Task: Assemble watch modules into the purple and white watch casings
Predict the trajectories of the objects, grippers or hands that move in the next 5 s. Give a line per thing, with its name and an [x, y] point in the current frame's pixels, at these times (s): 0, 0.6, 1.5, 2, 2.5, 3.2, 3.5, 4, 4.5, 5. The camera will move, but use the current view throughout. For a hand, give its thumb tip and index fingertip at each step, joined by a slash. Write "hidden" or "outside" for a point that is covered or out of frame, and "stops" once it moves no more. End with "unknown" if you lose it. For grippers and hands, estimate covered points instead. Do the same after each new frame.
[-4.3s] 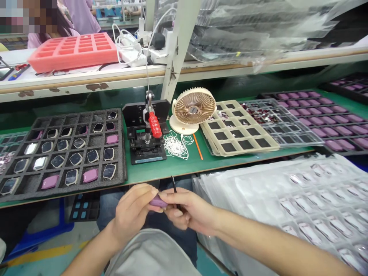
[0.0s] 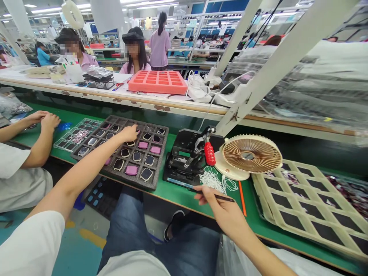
black tweezers: [217, 196] [212, 205] [207, 233] [214, 241] [248, 192] [268, 199] [333, 194] [296, 172] [303, 175] [317, 174]
watch module with yellow battery: [136, 133] [138, 138] [169, 199] [171, 201] [168, 200] [170, 213] [171, 218] [176, 225] [184, 228] [181, 226]
left hand: [141, 134]/[139, 129] [140, 134]/[142, 135] [176, 195]/[176, 191] [173, 195]/[178, 191] [171, 196]/[174, 191] [171, 205]/[175, 202] [173, 212]/[175, 207] [179, 216]/[180, 215] [185, 218]/[188, 217] [182, 217]/[184, 210]
right hand: [202, 187]/[193, 191] [196, 200]/[188, 192] [185, 216]/[178, 204] [185, 216]/[178, 206] [229, 184]/[225, 179] [248, 188]/[242, 192] [317, 188]/[314, 191] [296, 177]/[306, 177] [299, 180]/[309, 180] [302, 178]/[311, 178]

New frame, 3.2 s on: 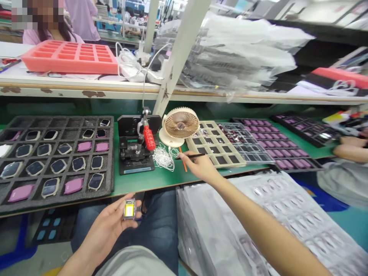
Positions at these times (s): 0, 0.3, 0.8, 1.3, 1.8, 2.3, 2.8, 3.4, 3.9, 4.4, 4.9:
black tweezers: [194, 156] [221, 137] [205, 128] [208, 129] [213, 126] [214, 153] [157, 213] [154, 213] [164, 222] [270, 207] [269, 215]
watch module with yellow battery: [129, 209] [132, 213] [138, 217] [146, 214] [143, 214] [146, 197] [141, 195] [139, 199] [146, 208] [162, 222] [165, 225]
left hand: [127, 203]/[133, 194] [131, 208]/[133, 200] [137, 209]/[139, 204] [143, 205]/[146, 202] [140, 206]/[143, 197] [142, 194]/[144, 186] [141, 197]/[136, 188] [139, 205]/[135, 192] [142, 215]/[140, 198] [161, 217]/[160, 208] [163, 223]/[163, 212]
right hand: [183, 153]/[180, 157] [215, 136]/[214, 138] [205, 131]/[209, 129] [207, 132]/[211, 131] [208, 131]/[211, 129] [204, 152]/[202, 150] [153, 204]/[148, 204] [148, 208]/[146, 202] [148, 219]/[144, 197] [263, 208]/[264, 213] [260, 220]/[264, 222]

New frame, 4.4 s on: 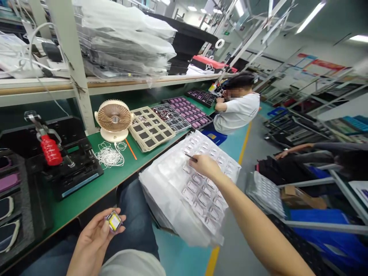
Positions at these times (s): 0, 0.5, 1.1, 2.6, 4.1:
black tweezers: [191, 157] [192, 163] [170, 170] [115, 240] [107, 207]
watch module with yellow battery: [114, 222] [120, 222] [126, 224] [96, 227] [97, 229]
purple watch back cover: hidden [190, 169] [162, 174] [97, 226] [97, 229]
left hand: [110, 218]/[112, 208] [115, 222]/[118, 209] [123, 223]/[125, 209] [100, 240]/[92, 216] [87, 234]/[94, 223]
right hand: [188, 161]/[189, 163] [189, 169]/[192, 168] [160, 174]/[163, 173] [110, 230]/[95, 223] [97, 217]/[110, 224]

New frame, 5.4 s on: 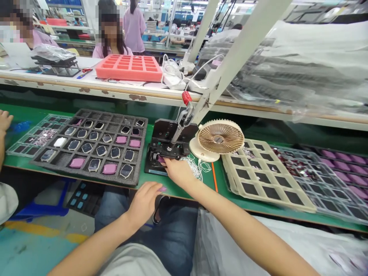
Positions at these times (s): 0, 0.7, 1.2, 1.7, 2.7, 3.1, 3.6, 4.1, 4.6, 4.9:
black tweezers: [170, 157] [194, 197] [112, 134] [120, 127] [194, 177] [194, 199] [207, 204] [200, 200] [198, 180] [192, 182]
red-handled press lever: [187, 98] [187, 98] [187, 98] [187, 98] [182, 139] [184, 142] stops
purple watch casing: [162, 159] [187, 183] [115, 132] [112, 128] stops
watch module with yellow battery: [162, 189] [163, 159] hidden hidden hidden hidden hidden hidden hidden hidden
watch module with yellow battery: [136, 131] [136, 131] [136, 131] [136, 131] [136, 131] [136, 131] [136, 131] [138, 132] [131, 126] [120, 133]
purple watch back cover: [162, 189] [163, 159] hidden hidden hidden hidden hidden hidden hidden hidden
left hand: [158, 190]/[164, 185] [160, 167]/[169, 159] [167, 168]/[165, 159] [164, 169]/[167, 160] [158, 191]/[167, 182] [107, 130]/[110, 128] [120, 127]/[119, 124] [144, 134]/[142, 129] [132, 125]/[133, 122] [121, 136]/[125, 128]
right hand: [165, 163]/[163, 157] [189, 188]/[185, 177] [116, 136]/[118, 132] [119, 124]/[119, 122] [188, 158]/[183, 148] [180, 192]/[186, 205] [187, 194]/[192, 208] [184, 192]/[189, 206] [195, 170]/[185, 180] [186, 173]/[178, 183]

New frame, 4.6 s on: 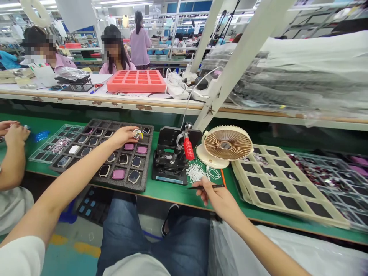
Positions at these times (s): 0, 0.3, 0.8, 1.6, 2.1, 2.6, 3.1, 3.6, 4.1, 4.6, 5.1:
black tweezers: [206, 187] [200, 189] [196, 193] [192, 215] [196, 228] [195, 230] [193, 234] [192, 233] [196, 242] [211, 228] [225, 179]
watch module with yellow battery: [138, 134] [128, 141] [136, 161] [159, 196] [159, 199] [156, 198] [155, 197] [155, 197] [156, 199] [155, 195] [166, 209]
thin white ring: hidden hidden hidden hidden hidden hidden hidden hidden [160, 201] [179, 198] [212, 176]
left hand: [139, 133]/[140, 130] [130, 143]/[133, 137] [137, 159]/[138, 153] [164, 197]/[165, 186] [164, 196]/[166, 187] [163, 198]/[163, 186] [160, 200]/[161, 187] [162, 198]/[162, 187] [162, 197]/[162, 187] [159, 193]/[159, 186] [170, 207]/[170, 204]
right hand: [202, 177]/[193, 188] [193, 180]/[186, 190] [183, 191]/[180, 195] [172, 204]/[165, 197] [176, 213]/[167, 205] [174, 213]/[163, 205] [173, 214]/[161, 206] [172, 214]/[161, 205] [173, 219]/[161, 207] [193, 209]/[185, 200] [212, 175]/[209, 175]

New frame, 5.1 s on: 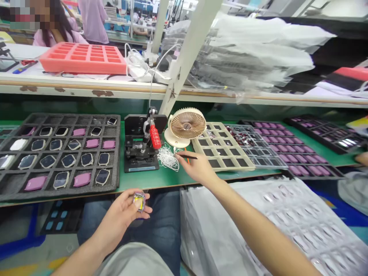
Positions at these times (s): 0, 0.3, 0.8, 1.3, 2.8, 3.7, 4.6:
black tweezers: [187, 156] [194, 157] [213, 132] [204, 133] [210, 146] [164, 209] hidden
watch module with yellow battery: [139, 202] [144, 206] [147, 208] [144, 207] [149, 209] [148, 189] [148, 199]
left hand: [142, 198]/[143, 194] [148, 203]/[149, 198] [150, 203]/[152, 197] [144, 200]/[147, 196] [147, 204]/[151, 198] [143, 189]/[142, 189] [143, 202]/[143, 196]
right hand: [177, 155]/[175, 155] [183, 157]/[180, 159] [209, 134]/[212, 135] [200, 133]/[204, 131] [204, 145]/[204, 148] [158, 201]/[151, 197] [149, 208]/[147, 186]

